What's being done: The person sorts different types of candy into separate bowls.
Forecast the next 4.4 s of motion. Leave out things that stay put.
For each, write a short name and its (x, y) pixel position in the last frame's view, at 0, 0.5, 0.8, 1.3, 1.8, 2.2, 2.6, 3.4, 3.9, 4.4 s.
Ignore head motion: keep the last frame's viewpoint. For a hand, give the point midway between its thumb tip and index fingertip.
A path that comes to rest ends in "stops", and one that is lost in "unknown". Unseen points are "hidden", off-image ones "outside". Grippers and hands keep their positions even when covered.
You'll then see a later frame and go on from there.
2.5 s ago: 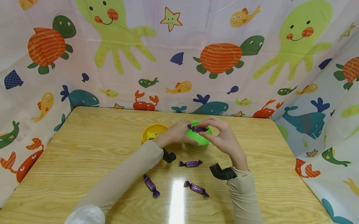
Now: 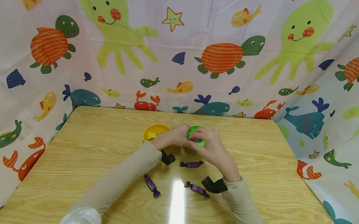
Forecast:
purple wrapped candy: (151, 185) (151, 185) (151, 185) (148, 182) (146, 189) (151, 195) (161, 185) (197, 132) (198, 139) (195, 142)
left hand: (193, 141) (194, 138) (195, 141) (195, 140) (195, 139) (195, 139) (195, 140) (195, 142) (198, 136) (199, 137)
right hand: (188, 143) (165, 169) (158, 185) (153, 183) (155, 186) (161, 194) (170, 184) (200, 136) (203, 138) (200, 141)

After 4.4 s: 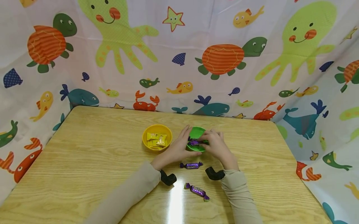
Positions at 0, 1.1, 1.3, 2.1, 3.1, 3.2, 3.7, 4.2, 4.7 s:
purple wrapped candy: (192, 166) (192, 166) (192, 166) (191, 166) (197, 163) (199, 157) (196, 139) stops
right hand: (200, 143) (202, 138) (204, 145) (197, 165) (203, 162) (205, 157) (200, 139) (198, 141) (200, 139)

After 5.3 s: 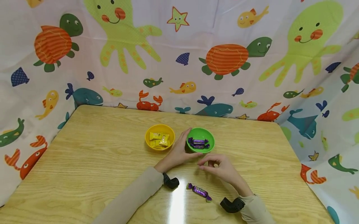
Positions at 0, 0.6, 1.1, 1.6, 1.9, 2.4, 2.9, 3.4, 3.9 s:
purple wrapped candy: (200, 192) (199, 191) (199, 189) (200, 189) (200, 187) (200, 160) (200, 142) (198, 144) (198, 145)
right hand: (201, 165) (201, 191) (202, 188) (202, 188) (202, 186) (204, 160) (203, 143) (201, 146) (200, 147)

